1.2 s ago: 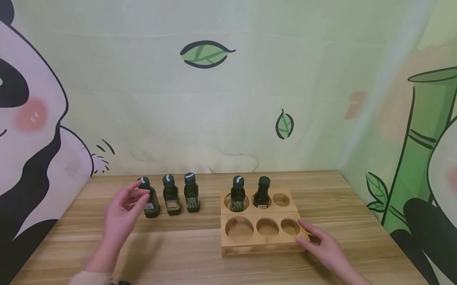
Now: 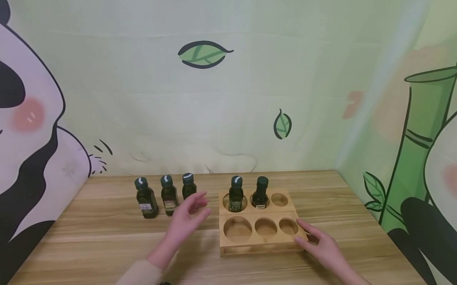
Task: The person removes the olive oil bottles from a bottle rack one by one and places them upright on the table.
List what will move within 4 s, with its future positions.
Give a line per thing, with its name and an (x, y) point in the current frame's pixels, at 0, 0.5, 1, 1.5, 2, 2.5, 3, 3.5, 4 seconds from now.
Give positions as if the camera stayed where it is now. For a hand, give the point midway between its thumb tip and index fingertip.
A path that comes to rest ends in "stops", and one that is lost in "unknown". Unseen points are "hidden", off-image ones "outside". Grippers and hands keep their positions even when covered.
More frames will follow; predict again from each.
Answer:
dark olive oil bottle with green label: (236, 195) (236, 195) (236, 195) (236, 195) (237, 195) (236, 195) (237, 193) (229, 190) (213, 194)
left hand: (207, 197) (222, 188) (229, 180) (234, 177) (236, 177) (236, 178) (236, 174) (227, 169) (212, 174)

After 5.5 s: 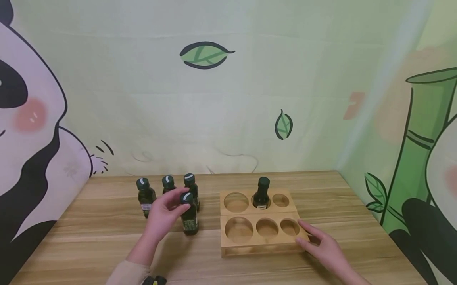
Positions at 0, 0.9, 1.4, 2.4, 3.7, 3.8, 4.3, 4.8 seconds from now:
left hand: (190, 193) (190, 196) (189, 196) (180, 196) (223, 199) (227, 198) (244, 189) (252, 181)

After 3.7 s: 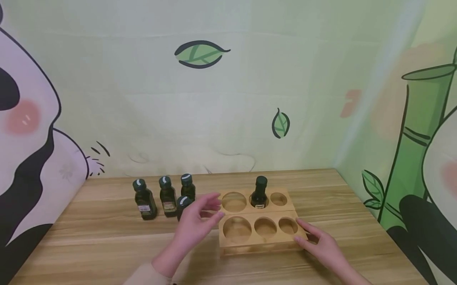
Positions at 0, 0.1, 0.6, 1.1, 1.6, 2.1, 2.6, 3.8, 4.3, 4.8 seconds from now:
dark olive oil bottle with white label: (259, 194) (259, 194) (259, 194) (259, 194) (259, 194) (260, 194) (260, 194) (253, 193) (242, 201) (228, 210)
left hand: (221, 199) (225, 198) (242, 189) (250, 180) (254, 177) (259, 179) (257, 180) (247, 173) (236, 181) (222, 188)

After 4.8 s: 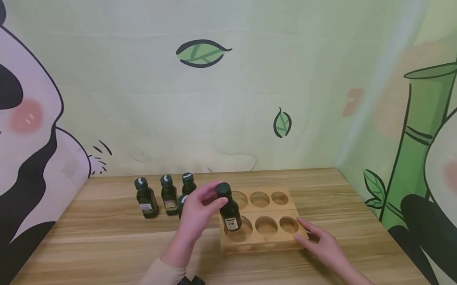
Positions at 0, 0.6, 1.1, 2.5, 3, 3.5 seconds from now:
dark olive oil bottle with white label: (229, 208) (208, 215) (189, 225) (164, 221) stops
left hand: (223, 187) (204, 195) (188, 203) (164, 201) stops

